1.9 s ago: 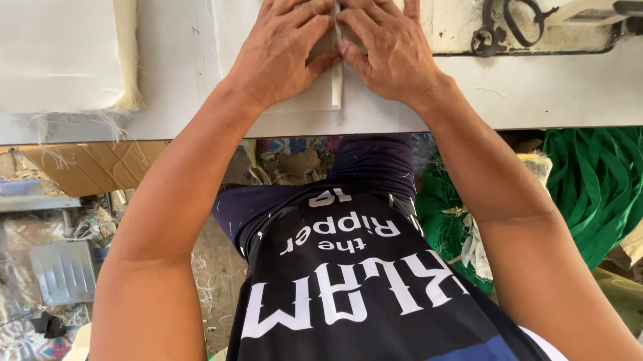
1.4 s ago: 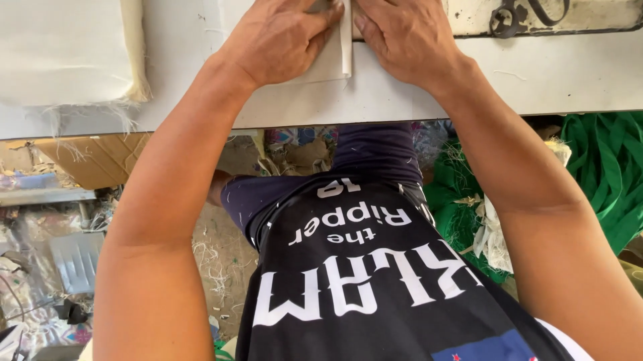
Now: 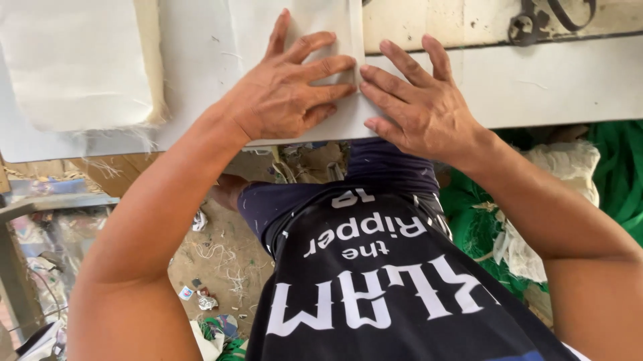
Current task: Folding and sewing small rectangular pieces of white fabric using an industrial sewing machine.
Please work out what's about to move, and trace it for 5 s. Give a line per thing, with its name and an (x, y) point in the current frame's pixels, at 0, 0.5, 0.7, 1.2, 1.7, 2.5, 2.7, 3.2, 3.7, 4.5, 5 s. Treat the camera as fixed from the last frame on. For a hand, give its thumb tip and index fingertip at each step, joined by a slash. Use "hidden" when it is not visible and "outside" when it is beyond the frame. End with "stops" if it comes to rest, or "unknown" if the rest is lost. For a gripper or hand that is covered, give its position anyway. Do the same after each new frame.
white fabric piece: (299, 58) outside outside outside stops
white fabric piece: (75, 55) (75, 55) (75, 55) (110, 77) (180, 73) (299, 65) (299, 67) (295, 60) (296, 58) (297, 85) (296, 62)
left hand: (337, 108)/(352, 88) (327, 22)/(346, 10) unknown
right hand: (364, 119)/(361, 84) (356, 42)/(355, 7) unknown

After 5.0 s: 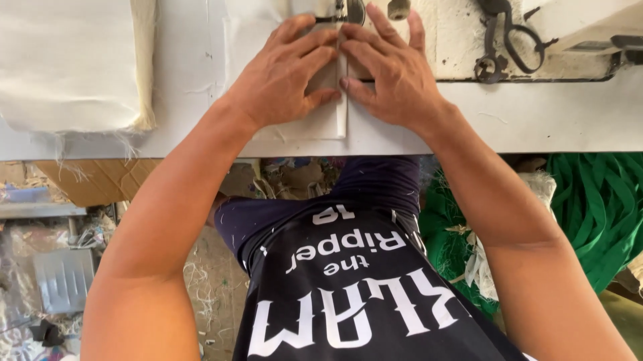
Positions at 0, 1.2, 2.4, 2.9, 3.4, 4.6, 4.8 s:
white fabric piece: (284, 78) (290, 78) hidden (292, 4) stops
white fabric piece: (65, 58) (65, 58) (65, 58) (95, 89) (112, 87) (281, 97) (279, 93)
left hand: (341, 95)/(335, 52) (327, 102)/(338, 85) unknown
right hand: (342, 82)/(343, 40) (351, 120)/(344, 80) unknown

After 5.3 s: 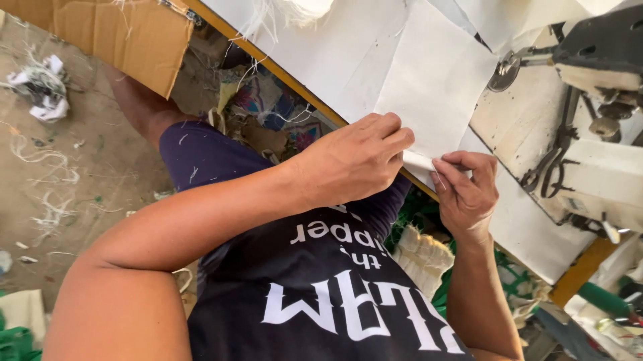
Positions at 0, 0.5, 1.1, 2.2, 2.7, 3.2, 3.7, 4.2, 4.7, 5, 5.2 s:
white fabric piece: (434, 88) (410, 95) (394, 89) (398, 83) (399, 75) (408, 86) (434, 62) (434, 65) (444, 70) (436, 79) (438, 80)
left hand: (389, 148)/(391, 148) (414, 160)/(397, 159) (405, 153)/(389, 150) (464, 149)/(459, 138) (470, 125)/(465, 114) (477, 118)/(463, 107) (457, 106)/(449, 100) (481, 113)/(453, 103) (471, 158)/(479, 151) (461, 165)/(473, 154) (447, 166)/(461, 156)
right hand: (433, 169)/(435, 159) (450, 173)/(447, 170) (445, 168)/(451, 176) unknown

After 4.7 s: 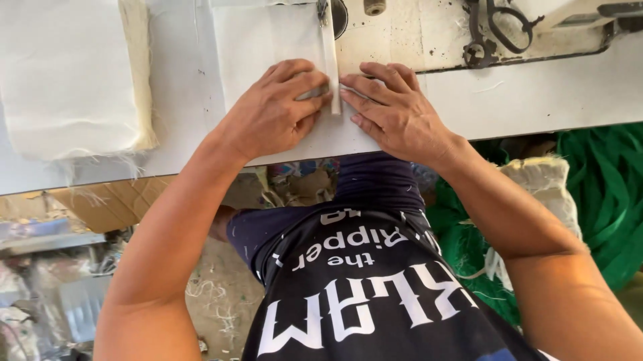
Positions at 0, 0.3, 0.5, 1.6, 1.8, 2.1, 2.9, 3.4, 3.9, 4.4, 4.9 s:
white fabric piece: (276, 60) (279, 70) (281, 69) (261, 23) (261, 23) (261, 23) hidden hidden hidden hidden hidden
white fabric piece: (65, 75) (65, 75) (65, 75) (65, 75) (65, 75) (85, 101) (277, 115) (277, 108) (280, 109) (282, 105) (269, 116)
left hand: (323, 108)/(328, 95) (328, 117)/(334, 99) (320, 127)/(330, 108) (201, 43)/(206, 32) (82, 127)/(64, 107) (105, 128)/(94, 119) (303, 179)/(300, 163) (288, 163)/(292, 162) (282, 160)/(279, 162) (284, 148)/(262, 157) (302, 167)/(308, 150)
right hand: (351, 115)/(342, 91) (348, 132)/(341, 108) (341, 141)/(337, 111) (341, 55)/(340, 24) (341, 50)/(344, 27) (344, 46)/(345, 29) (335, 172)/(335, 157) (331, 147)/(341, 149) (334, 154)/(335, 145) (334, 135)/(352, 140) (328, 121)/(355, 83)

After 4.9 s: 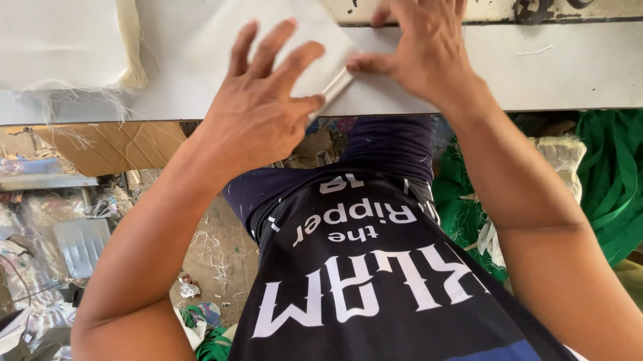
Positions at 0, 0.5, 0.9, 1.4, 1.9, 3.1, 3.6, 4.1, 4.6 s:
white fabric piece: (276, 55) (290, 47) (292, 30) (292, 30) (295, 18) hidden hidden hidden hidden
white fabric piece: (60, 38) (60, 38) (60, 38) (60, 38) (60, 38) (60, 38) (76, 42) (201, 17) (304, 49)
left hand: (311, 122)/(318, 103) (345, 64)/(348, 48) (341, 46)/(354, 18) (336, 32)/(343, 0) (336, 43)/(350, 22) unknown
right hand: (346, 69)/(382, 24) (352, 58)/(360, 9) (359, 45)/outside unknown

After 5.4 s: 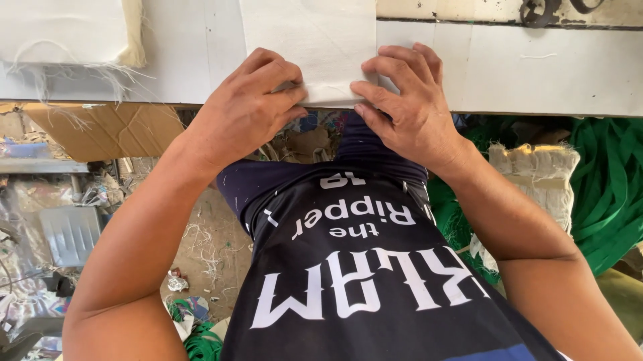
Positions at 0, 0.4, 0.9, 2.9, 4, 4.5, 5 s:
white fabric piece: (311, 42) (313, 40) (316, 43) (301, 40) (301, 16) (304, 11) (306, 6)
left hand: (305, 110)/(302, 95) (297, 101)/(294, 91) (297, 104)/(283, 95) (354, 54)/(357, 34) (341, 10)/outside unknown
right hand: (355, 103)/(358, 88) (353, 99)/(356, 93) (358, 98)/(366, 99) (366, 45)/(381, 6) (362, 36)/outside unknown

